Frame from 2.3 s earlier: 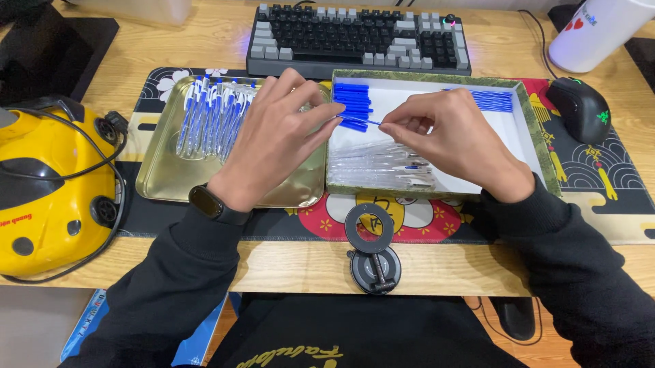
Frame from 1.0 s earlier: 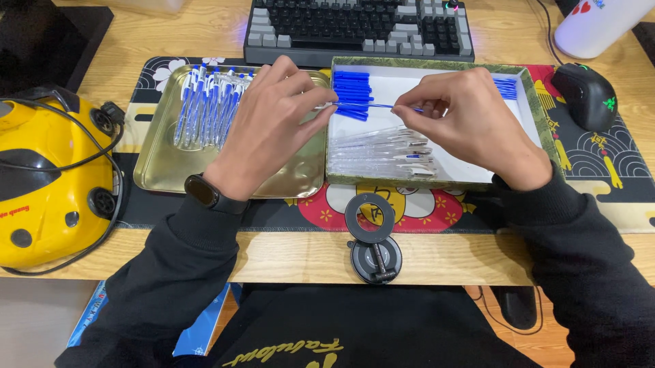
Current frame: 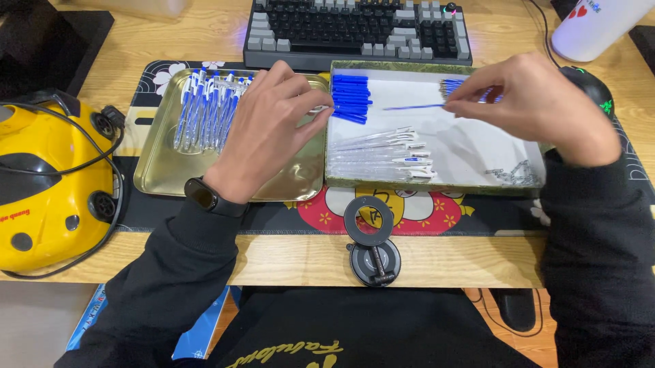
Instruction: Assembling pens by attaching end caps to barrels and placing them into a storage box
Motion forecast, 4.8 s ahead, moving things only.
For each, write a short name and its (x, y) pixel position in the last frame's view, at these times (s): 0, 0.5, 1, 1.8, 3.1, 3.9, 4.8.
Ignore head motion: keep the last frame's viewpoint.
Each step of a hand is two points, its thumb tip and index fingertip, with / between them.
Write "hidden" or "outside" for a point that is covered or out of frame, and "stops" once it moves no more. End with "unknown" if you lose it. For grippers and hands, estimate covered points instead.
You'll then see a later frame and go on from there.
clear pen barrel with white clip: (313, 109) (318, 111) (316, 111) (317, 113) (343, 136) (363, 134) (385, 147)
thin blue ink refill: (420, 106) (468, 105) (460, 106) (474, 106) hidden hidden hidden
left hand: (328, 109)/(324, 106) (334, 112)/(328, 109) (334, 113)/(329, 108) (334, 114)/(330, 108) (376, 149)/(371, 142) (374, 142)/(373, 122) (391, 160)/(393, 148)
right hand: (449, 110)/(450, 106) (516, 89)/(511, 96) (474, 108)/(474, 115) (488, 95)/(530, 103) (379, 147)/(372, 144) (511, 159)/(501, 158) (593, 47)/(591, 58)

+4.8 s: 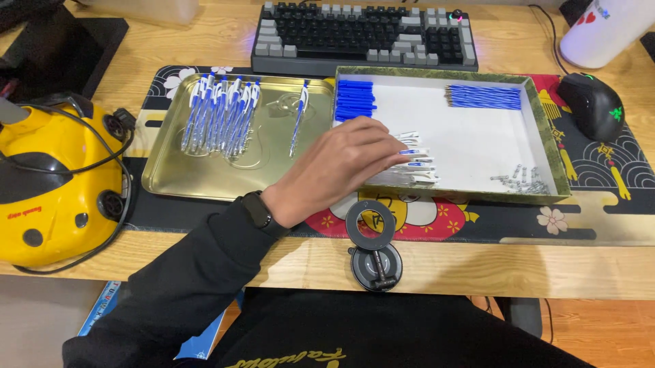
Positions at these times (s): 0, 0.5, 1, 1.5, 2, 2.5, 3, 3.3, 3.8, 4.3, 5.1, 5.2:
clear pen with white clip: (299, 118) (299, 118) (299, 118) (299, 118) (306, 113) (311, 110) (336, 103) (362, 130) (365, 132) (371, 132) stops
left hand: (400, 166)/(402, 155) (412, 170)/(405, 163) (400, 167)/(411, 165) (401, 169)/(399, 162) (312, 120)/(309, 100) (293, 129)/(303, 109) (338, 114)/(350, 104) (367, 140)/(383, 105) (375, 136)/(385, 111) (371, 143)/(388, 118) (371, 145)/(388, 114) (375, 143)/(394, 114)

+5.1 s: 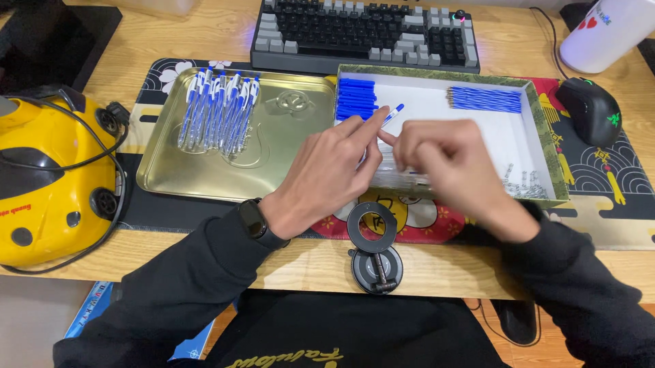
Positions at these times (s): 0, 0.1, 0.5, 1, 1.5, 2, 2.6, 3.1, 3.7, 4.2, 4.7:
clear pen with white clip: (377, 130) (382, 128) (381, 130) (334, 121) (314, 128) (313, 126) (306, 112) stops
blue pen end cap: hidden hidden (400, 128) (417, 99) (366, 84) (360, 83) hidden hidden hidden hidden hidden
thin blue ink refill: hidden hidden hidden hidden hidden hidden hidden (358, 123) (404, 117) stops
left hand: (372, 142)/(390, 110) (376, 139)/(396, 111) (363, 137)/(394, 119) (380, 122)/(334, 130) (367, 125)/(360, 125) (369, 129)/(362, 128) (358, 134)/(350, 128) (353, 121)/(379, 92) (364, 129)/(370, 103) (362, 134)/(362, 117) (358, 128)/(354, 118)
right hand: (416, 152)/(411, 179) (431, 134)/(434, 164) (409, 112)/(414, 155) (434, 96)/(425, 115) (380, 85)/(377, 81) (352, 88)/(353, 83) (360, 109)/(349, 118) (373, 128)/(352, 120) (435, 117)/(426, 117) stops

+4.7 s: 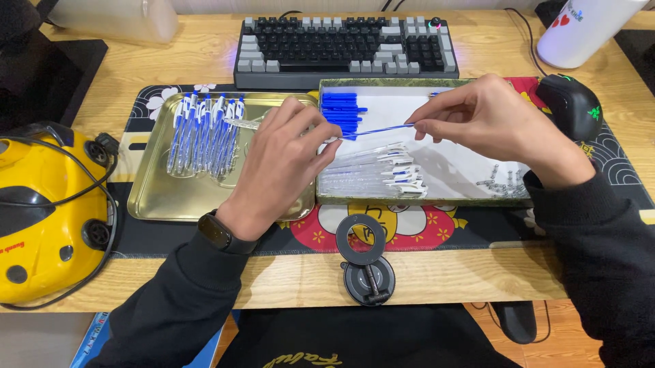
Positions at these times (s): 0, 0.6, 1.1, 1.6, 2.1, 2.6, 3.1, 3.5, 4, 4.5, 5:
clear pen with white clip: (283, 131) (299, 152) (299, 159) (297, 155) (307, 157) (313, 156) (313, 156) (310, 155) stops
thin blue ink refill: (381, 130) (494, 167) (475, 182) (480, 196) (484, 194) (484, 194) (482, 189) (468, 112) hidden hidden hidden
small metal spring: hidden hidden hidden hidden hidden hidden (472, 173) (449, 153) (464, 163) (481, 174) (494, 190)
left hand: (340, 145)/(334, 135) (358, 149)/(353, 150) (354, 147)/(349, 143) (354, 147)/(348, 146) (364, 156)/(359, 148) (365, 161)/(360, 155) (364, 161)/(358, 155) (360, 158)/(354, 154) stops
right hand: (414, 129)/(407, 129) (536, 162)/(524, 164) (500, 187)/(488, 180) (508, 190)/(499, 186) (486, 121)/(473, 117) (515, 184)/(511, 182) (509, 198)/(503, 197) (488, 104)/(490, 98) (430, 163)/(406, 138) (495, 191)/(482, 181) (502, 195)/(500, 189)

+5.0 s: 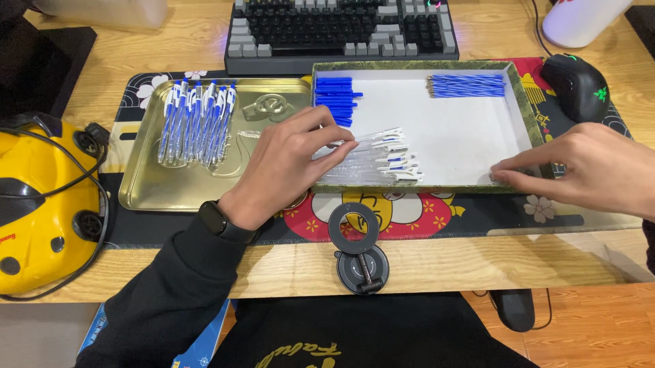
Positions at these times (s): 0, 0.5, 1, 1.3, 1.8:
clear pen with white clip: (299, 140) (345, 157) (356, 154) (353, 147) (355, 152)
left hand: (351, 144)/(345, 142) (373, 164)/(370, 155) (391, 166)/(387, 140) (363, 151)/(383, 106) (380, 154)/(412, 120)
right hand: (503, 180)/(501, 174) (391, 171)/(382, 143) (401, 163)/(401, 150) (508, 148)/(504, 145) (520, 176)/(523, 180)

